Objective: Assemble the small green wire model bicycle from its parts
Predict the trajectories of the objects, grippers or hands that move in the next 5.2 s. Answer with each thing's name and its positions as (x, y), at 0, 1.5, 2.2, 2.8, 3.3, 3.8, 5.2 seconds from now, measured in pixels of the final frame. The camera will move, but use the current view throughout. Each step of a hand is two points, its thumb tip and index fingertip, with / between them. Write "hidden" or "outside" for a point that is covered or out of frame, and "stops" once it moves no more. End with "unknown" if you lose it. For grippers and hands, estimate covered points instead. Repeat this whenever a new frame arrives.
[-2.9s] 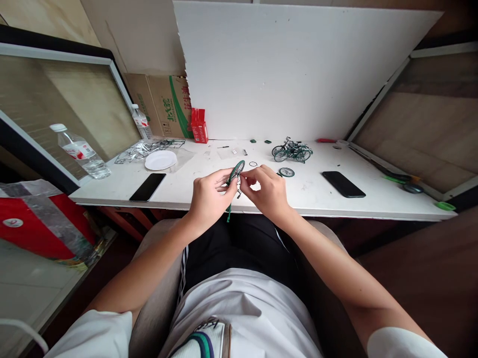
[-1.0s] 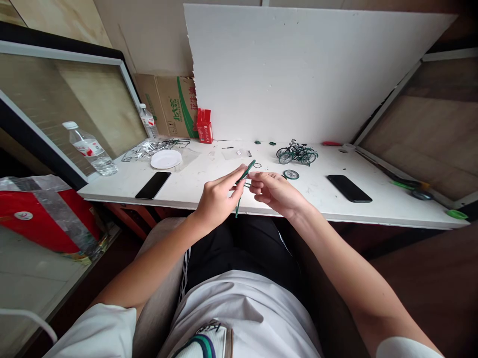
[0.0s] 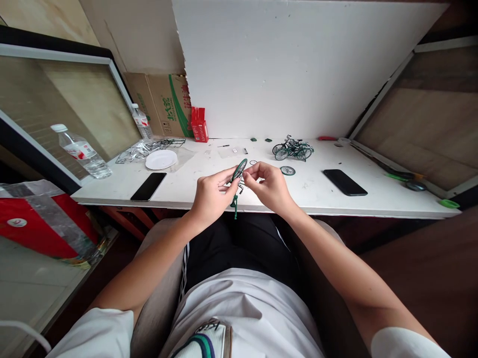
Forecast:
green model bicycle frame with one wheel: (238, 183) (236, 181) (236, 182) (236, 182) (228, 173) (228, 174) (234, 172)
left hand: (243, 181)/(243, 166) (238, 180)/(243, 163) (239, 180)/(244, 164) (240, 180)/(242, 166) (223, 161)/(221, 156) (223, 161)/(219, 157) (161, 184)/(158, 178)
right hand: (242, 174)/(246, 178) (242, 172)/(244, 177) (242, 172)/(244, 176) (241, 170)/(247, 180) (246, 174)/(244, 159) (243, 191)/(237, 165) (243, 178)/(250, 163)

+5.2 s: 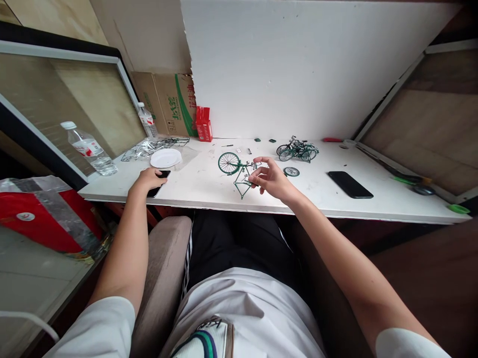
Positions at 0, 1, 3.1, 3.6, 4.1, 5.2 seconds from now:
green model bicycle frame with one wheel: (239, 172) (237, 174) (235, 180) (241, 165) (238, 160) (245, 171)
right hand: (248, 178)/(255, 163) (247, 177)/(253, 164) (246, 172)/(250, 163) (247, 166)/(255, 155) (236, 180)/(243, 158) (252, 160)/(250, 167)

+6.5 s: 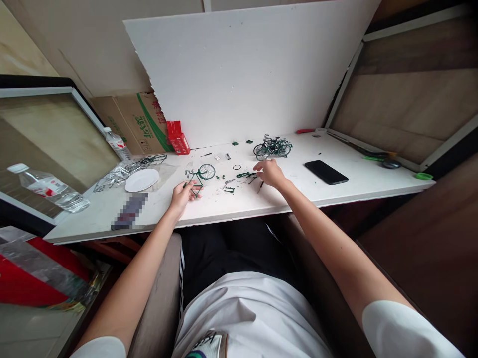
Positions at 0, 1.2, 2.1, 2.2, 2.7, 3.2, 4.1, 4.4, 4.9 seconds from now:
tiny green bicycle part: (249, 175) (239, 176) (218, 186) (218, 187) (210, 193) (210, 196) (215, 197) stops
left hand: (195, 181)/(196, 184) (197, 188)/(197, 194) (218, 189)/(221, 183) (215, 187)/(220, 186) (208, 185)/(212, 188) (211, 185)/(214, 190) (216, 189)/(218, 194) (217, 190)/(219, 196) (219, 192)/(220, 198)
right hand: (260, 172)/(253, 171) (241, 174)/(241, 173) (219, 191)/(218, 194) (219, 191)/(218, 194) (236, 189)/(235, 192) (234, 193)/(235, 195) stops

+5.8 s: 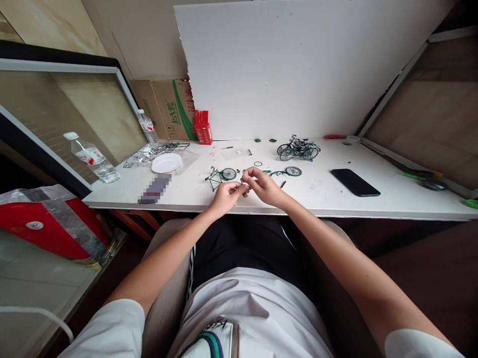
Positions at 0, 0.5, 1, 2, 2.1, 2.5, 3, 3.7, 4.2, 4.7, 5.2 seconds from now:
tiny green bicycle part: (244, 189) (243, 190) (243, 191) (246, 187) (245, 187) (245, 187) (245, 186) (225, 180) (228, 181) (229, 182) hidden
left hand: (248, 185)/(247, 193) (249, 183)/(247, 194) (248, 184)/(245, 195) (253, 188)/(251, 198) (254, 188)/(252, 199) (254, 188)/(251, 198) (252, 188)/(251, 195) (232, 179)/(232, 181) (235, 182)/(234, 183) (237, 183)/(235, 185) (240, 184)/(236, 188)
right hand: (244, 176)/(245, 180) (243, 177)/(243, 179) (242, 177)/(242, 181) (248, 180)/(244, 185) (248, 181)/(244, 185) (248, 181)/(246, 187) (249, 175)/(244, 182) (268, 182)/(263, 184) (263, 182)/(262, 185) (261, 183)/(262, 185) (284, 188)/(277, 187)

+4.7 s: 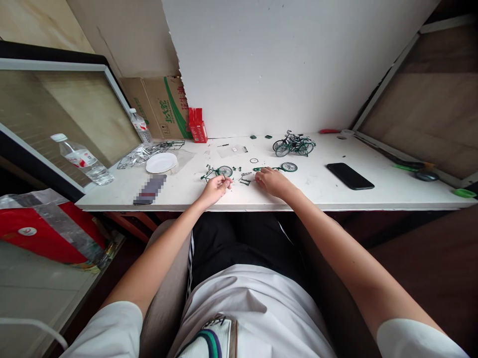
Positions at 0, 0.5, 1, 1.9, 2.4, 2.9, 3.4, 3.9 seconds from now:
tiny green bicycle part: (225, 180) hidden hidden (236, 171) (232, 172) (230, 175) (230, 171) (228, 169)
small black screwdriver: (274, 180) (274, 180) (272, 180) (256, 151) (257, 166) (256, 172) (247, 164) (241, 165)
left hand: (233, 180)/(231, 183) (236, 181)/(232, 186) (231, 176)/(231, 183) (235, 169)/(245, 183) (230, 170)/(238, 185) (229, 173)/(238, 190) (227, 167)/(236, 181) (225, 164)/(232, 181)
right hand: (257, 179)/(258, 181) (280, 183)/(273, 183) (286, 179)/(277, 181) (270, 143)/(264, 151) (273, 162)/(270, 164) (267, 170)/(267, 170) (262, 160)/(258, 162) (255, 161)/(255, 170)

